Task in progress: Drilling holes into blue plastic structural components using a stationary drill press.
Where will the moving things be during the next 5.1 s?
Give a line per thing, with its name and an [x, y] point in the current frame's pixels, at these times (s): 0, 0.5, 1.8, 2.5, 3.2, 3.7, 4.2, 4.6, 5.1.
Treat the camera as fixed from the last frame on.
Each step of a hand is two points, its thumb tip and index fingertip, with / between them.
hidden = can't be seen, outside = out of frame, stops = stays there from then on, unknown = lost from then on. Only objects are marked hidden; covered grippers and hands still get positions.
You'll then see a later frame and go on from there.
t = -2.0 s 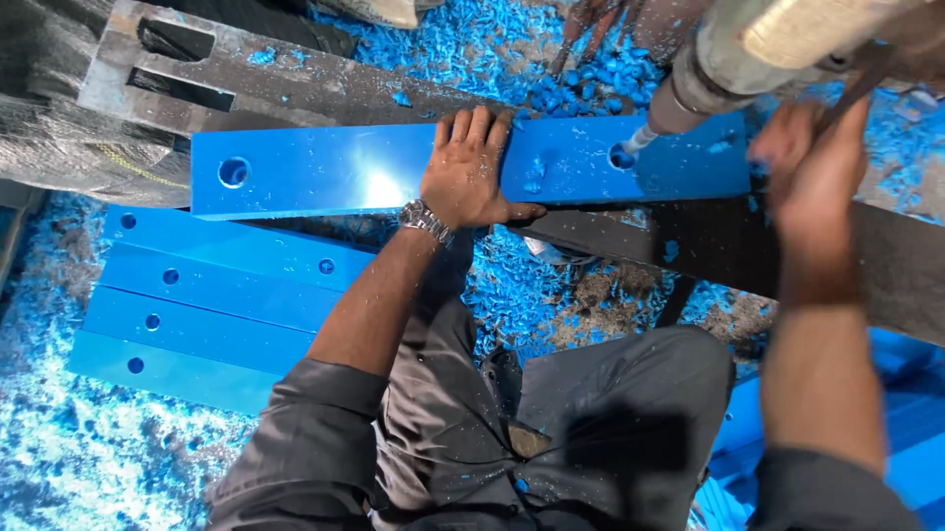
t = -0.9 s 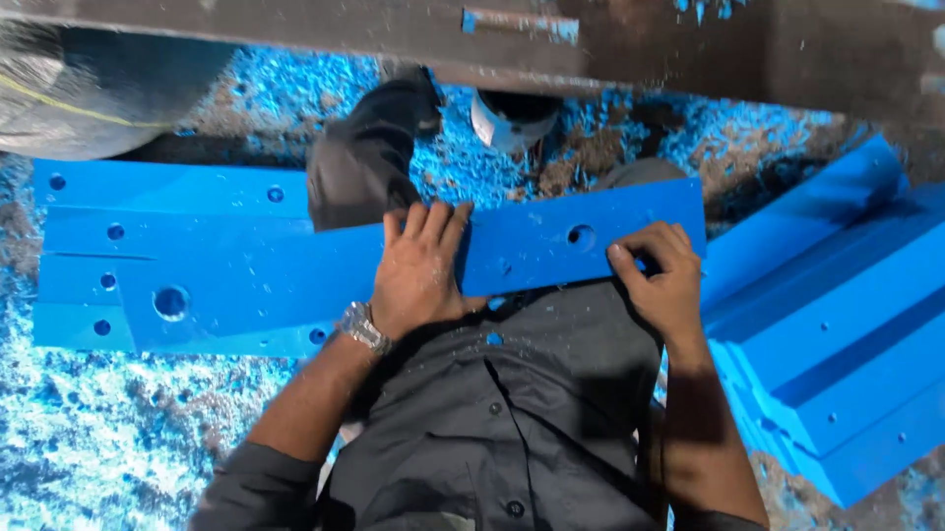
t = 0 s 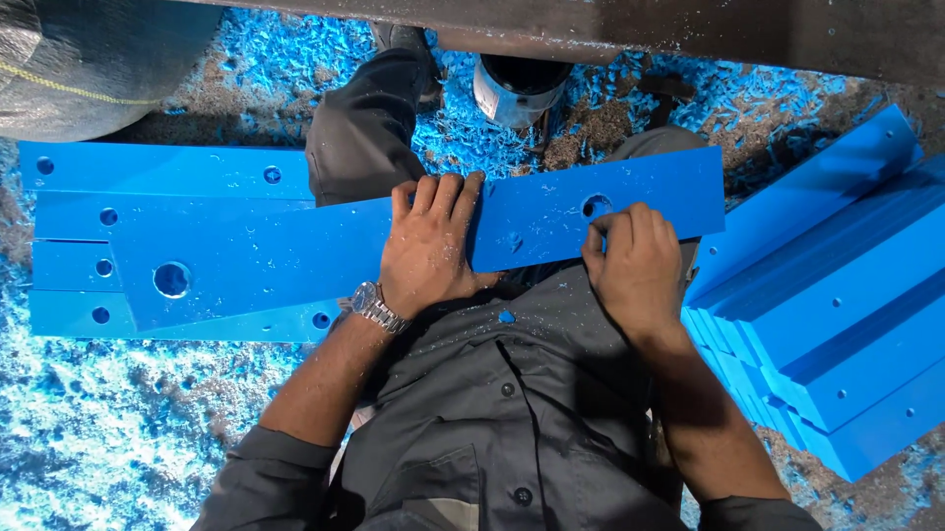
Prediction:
blue plastic bar with two holes: [421, 240] [414, 245] [415, 243] [414, 243] [413, 243] [390, 279] [336, 310] [234, 396] [137, 424]
left hand: [496, 276]/[474, 173] [498, 277]/[474, 173] [502, 277]/[475, 170] [502, 273]/[475, 169] [503, 276]/[477, 170] [459, 321]/[446, 212] [310, 293]/[331, 277] [252, 340]/[269, 326] [238, 380]/[247, 381]
right hand: [592, 234]/[603, 229] [603, 222]/[604, 212] [608, 233]/[598, 217] [594, 237]/[603, 220] [604, 242]/[603, 221] [660, 241]/[677, 203] [530, 237]/[577, 207] [343, 320]/[380, 279] [275, 369]/[285, 337]

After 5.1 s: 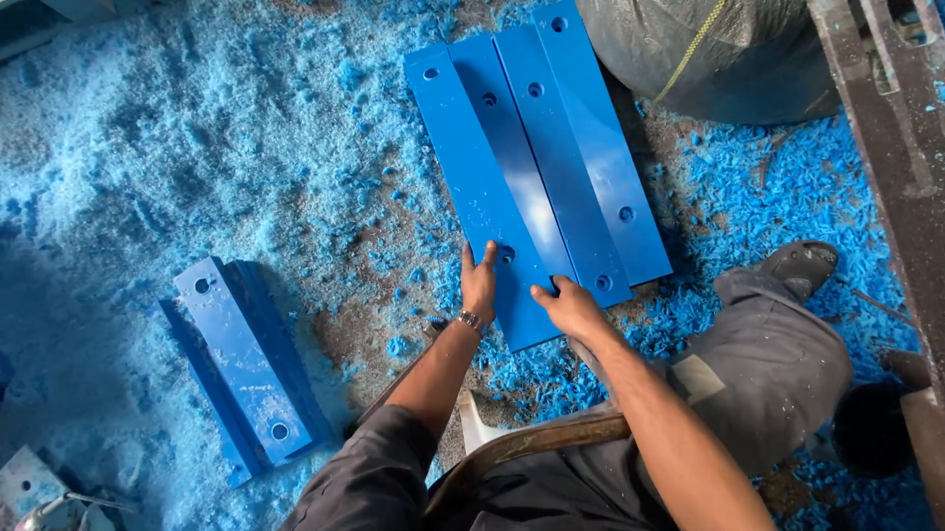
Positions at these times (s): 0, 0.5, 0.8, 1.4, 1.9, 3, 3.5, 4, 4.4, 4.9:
blue plastic bar with two holes: [480, 192] [462, 182] [461, 179] [469, 175] [534, 164] stops
left hand: [491, 241]/[471, 239] [472, 248]/[457, 243] [476, 247]/[455, 240] [491, 242]/[452, 221] [551, 261]/[530, 236] outside outside outside outside outside
right hand: [534, 286]/[553, 279] [571, 337]/[569, 334] [566, 342]/[568, 339] [577, 333]/[579, 330] [627, 353]/[633, 340] outside outside outside outside outside

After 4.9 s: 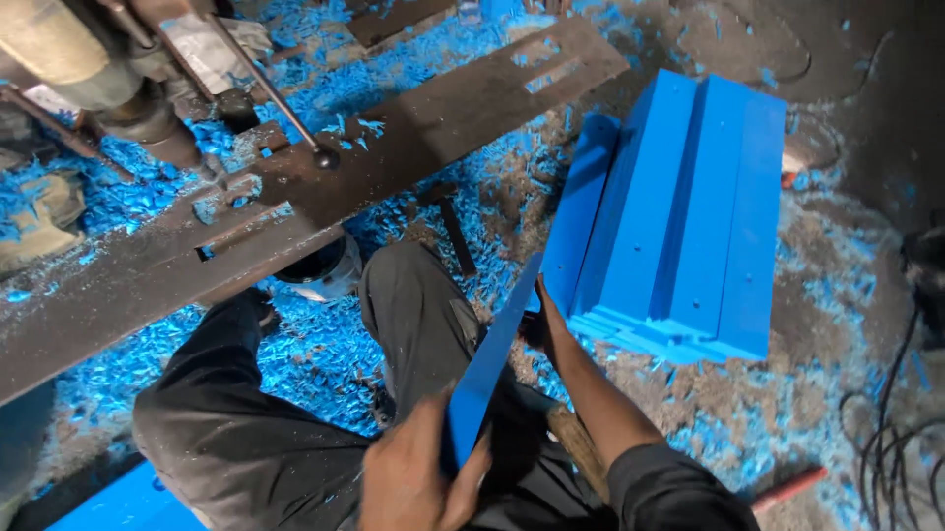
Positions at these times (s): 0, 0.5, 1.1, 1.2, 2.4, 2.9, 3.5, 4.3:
blue plastic bar with two holes: [492, 354] [334, 409] [198, 448] [191, 448] [137, 450] [141, 449] [171, 419] [166, 435]
drill press feed lever: [269, 89] [269, 89] [269, 89] [269, 89] hidden [226, 64] [229, 57] [248, 56]
left hand: [483, 441]/[452, 386] outside outside outside [250, 368]/[176, 312] [249, 355]/[172, 303] [234, 315]/[148, 271] [245, 275]/[154, 234]
right hand: [538, 274]/[509, 306] [544, 233]/[535, 224] [331, 252]/[342, 273] [315, 248]/[337, 276] unknown

